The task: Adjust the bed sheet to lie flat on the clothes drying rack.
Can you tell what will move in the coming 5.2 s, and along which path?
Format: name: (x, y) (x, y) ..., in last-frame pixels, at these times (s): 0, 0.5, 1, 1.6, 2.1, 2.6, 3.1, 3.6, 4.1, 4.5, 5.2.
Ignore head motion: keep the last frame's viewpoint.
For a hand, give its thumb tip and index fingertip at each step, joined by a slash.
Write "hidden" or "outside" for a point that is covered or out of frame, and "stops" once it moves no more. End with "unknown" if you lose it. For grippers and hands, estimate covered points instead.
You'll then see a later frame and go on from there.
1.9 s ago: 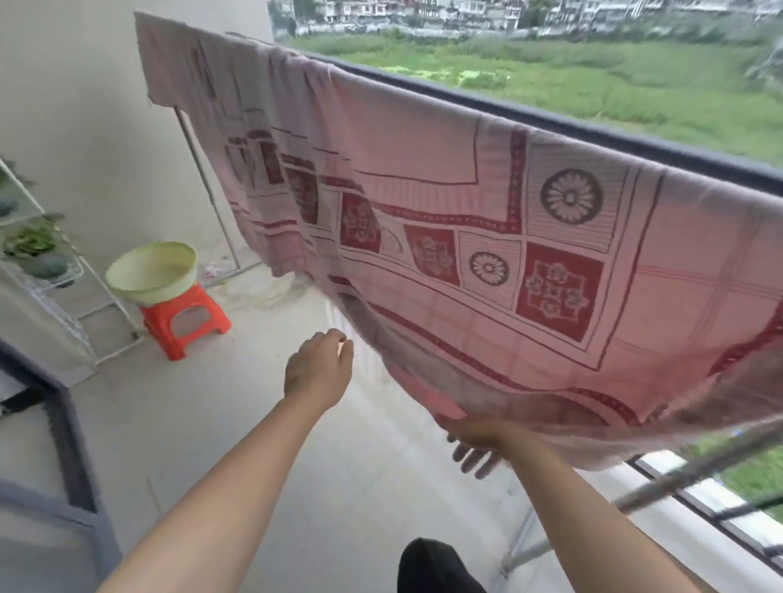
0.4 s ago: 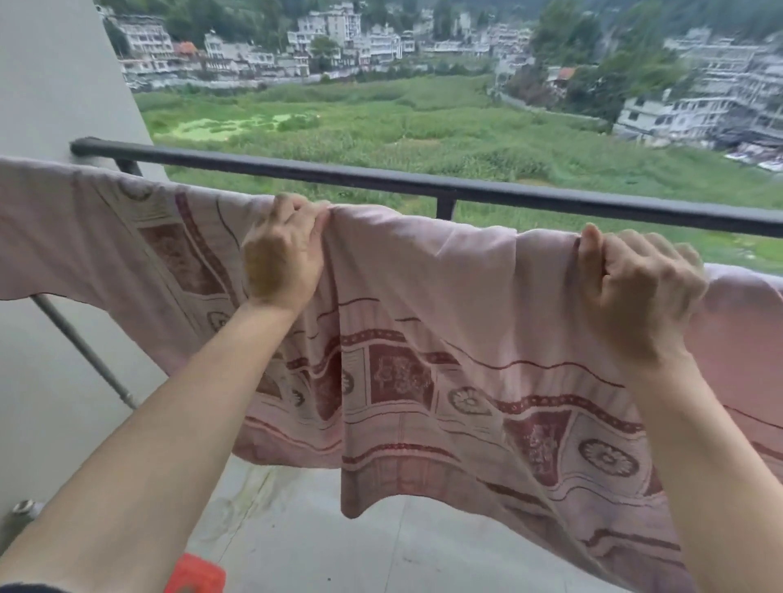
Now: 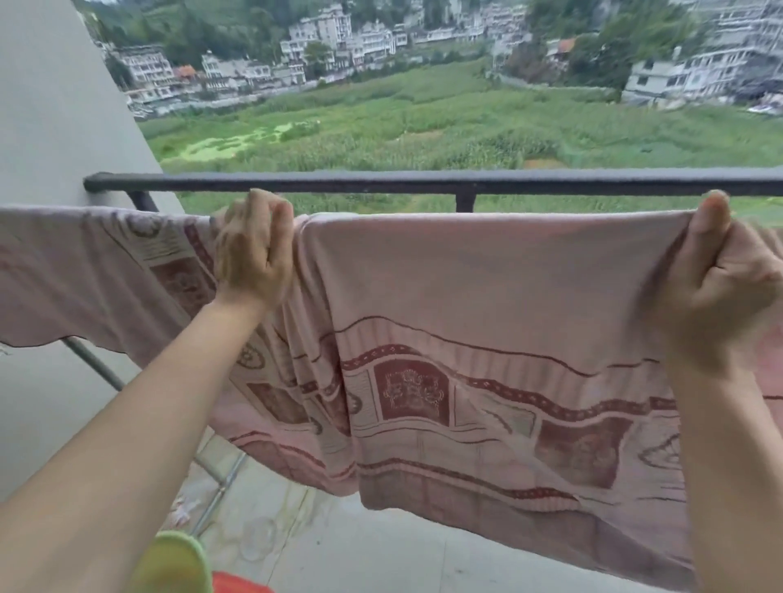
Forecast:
pink patterned bed sheet: (428, 361) (301, 348) (157, 344) (42, 311) (50, 298) outside outside outside (57, 247) outside (41, 247)
left hand: (278, 203)/(279, 215) (215, 191)/(206, 215) (77, 275)/(38, 259) outside outside outside outside outside (7, 188)/(23, 187) outside outside
right hand: (738, 202)/(697, 251) (364, 224)/(390, 224) (170, 241)/(195, 196) (61, 219)/(91, 192) (23, 216)/(53, 197) outside outside outside (0, 152)/(10, 169) outside (61, 159)/(68, 158)

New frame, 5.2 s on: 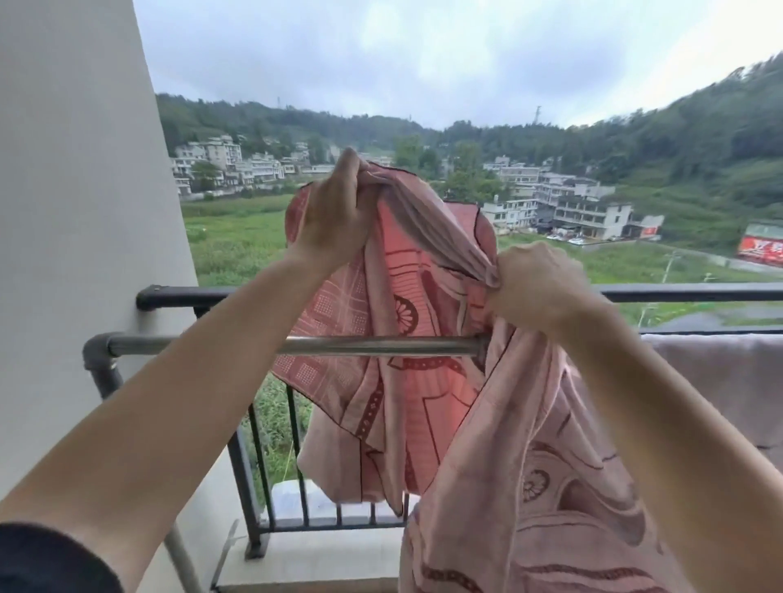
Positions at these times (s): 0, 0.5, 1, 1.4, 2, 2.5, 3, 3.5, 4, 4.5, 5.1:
pink patterned bed sheet: (495, 385) (500, 380) (491, 394) (494, 397) (441, 359) (411, 478) (412, 497) (413, 474) (432, 506) (381, 498) (459, 508)
left hand: (377, 173)/(366, 182) (338, 268)/(333, 262) (347, 251)/(354, 308) (397, 314)/(402, 336) (235, 195)/(205, 163) (174, 321)/(150, 379) (191, 325)/(203, 348) (235, 324)/(238, 346) (199, 344)/(211, 370) (25, 250)/(39, 284) (220, 311)/(197, 294)
right hand: (492, 286)/(508, 285) (467, 262)/(470, 261) (412, 234)/(386, 226) (419, 214)/(409, 203) (326, 317)/(318, 331) (253, 317)/(250, 307) (324, 334)/(326, 328) (452, 287)/(458, 300) (331, 366)/(361, 381) (255, 324)/(282, 312) (400, 396)/(419, 345)

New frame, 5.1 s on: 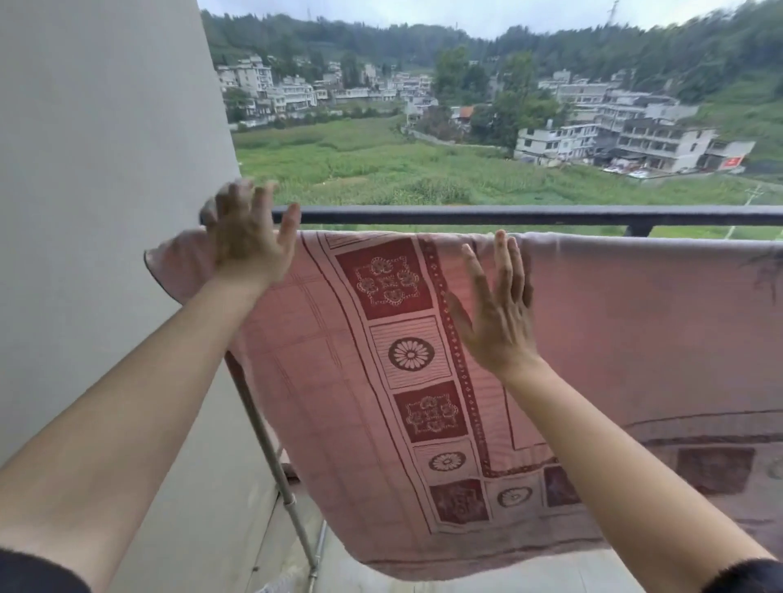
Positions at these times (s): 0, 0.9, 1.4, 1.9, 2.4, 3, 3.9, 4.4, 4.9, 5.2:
pink patterned bed sheet: (502, 385) (626, 374) (563, 375) (474, 377) (475, 390) (475, 390) outside outside outside outside
left hand: (292, 205)/(269, 190) (436, 242)/(426, 237) (386, 237)/(378, 229) (246, 312)/(234, 313) (224, 296)/(185, 258) (763, 353)/(782, 295) outside outside outside outside
right hand: (452, 291)/(472, 245) (683, 341)/(724, 362) (606, 347)/(625, 351) (436, 277)/(463, 226) (459, 310)/(467, 246) outside outside outside outside outside

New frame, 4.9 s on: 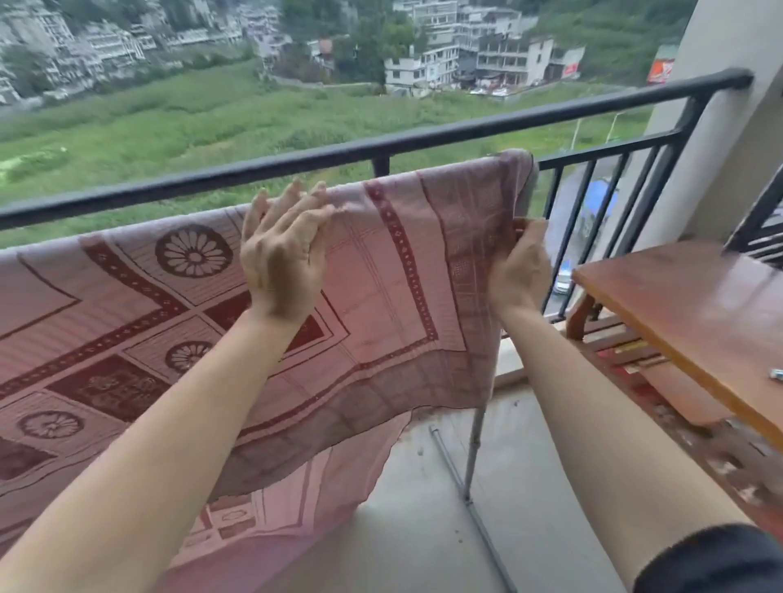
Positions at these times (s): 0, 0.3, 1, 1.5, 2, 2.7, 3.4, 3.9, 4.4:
pink patterned bed sheet: (275, 342) (244, 348) (259, 354) (230, 362) (200, 378) (195, 383) (218, 371) (251, 372) (252, 359)
left hand: (328, 210)/(330, 206) (343, 316)/(348, 308) (376, 196)/(369, 173) (381, 307)/(384, 289) (315, 205)/(287, 165) (339, 293)/(335, 276) (319, 205)/(315, 209) (521, 180)/(492, 174) (493, 193)/(480, 200)
right hand: (519, 244)/(519, 229) (501, 335)/(501, 334) (478, 365)/(480, 337) (484, 315)/(488, 321) (489, 219)/(484, 246) (476, 223)/(469, 225) (477, 248)/(479, 276) (529, 258)/(521, 260) (478, 232)/(460, 246)

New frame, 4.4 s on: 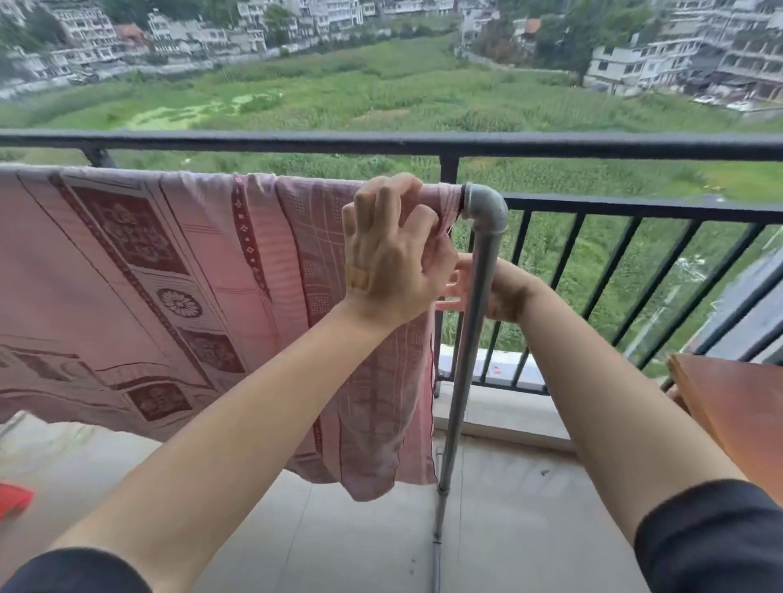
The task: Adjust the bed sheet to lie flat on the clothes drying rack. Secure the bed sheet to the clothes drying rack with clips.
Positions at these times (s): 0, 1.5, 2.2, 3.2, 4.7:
pink patterned bed sheet: (232, 312) (207, 333) (222, 326) (244, 332) (469, 456)
left hand: (439, 227)/(420, 231) (261, 184)/(256, 178) (380, 172)/(381, 184) (406, 169)/(392, 205) outside
right hand: (432, 267)/(421, 276) (426, 212)/(435, 184) (445, 203)/(455, 181) (499, 272)/(511, 298) outside

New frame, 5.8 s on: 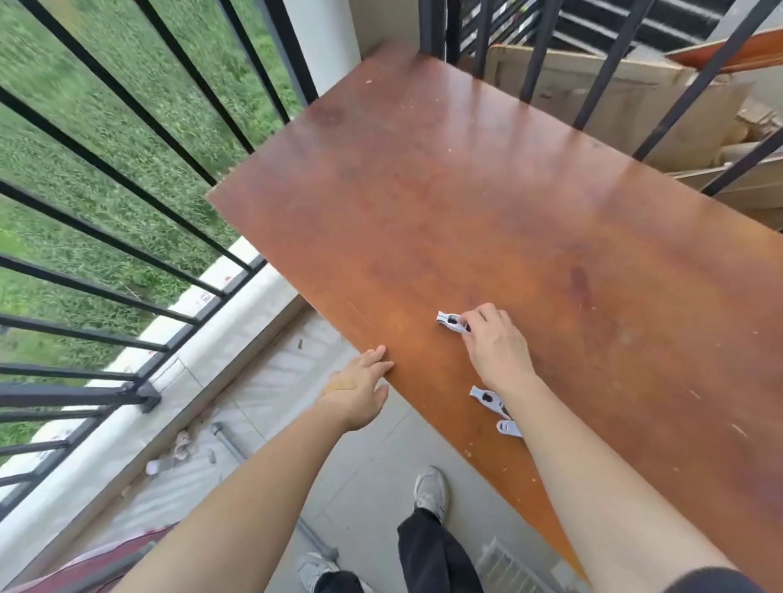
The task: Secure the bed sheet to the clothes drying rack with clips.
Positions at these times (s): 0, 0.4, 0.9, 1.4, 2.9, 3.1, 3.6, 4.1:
pink patterned bed sheet: (92, 566) (92, 566) (92, 566) outside outside outside outside outside
pale gray clothes clip: (453, 323) (388, 335) outside outside hidden hidden hidden hidden
left hand: (383, 381)/(388, 358) (323, 367)/(320, 345) outside outside unknown
right hand: (470, 334)/(464, 324) (402, 347)/(406, 330) outside outside outside outside unknown

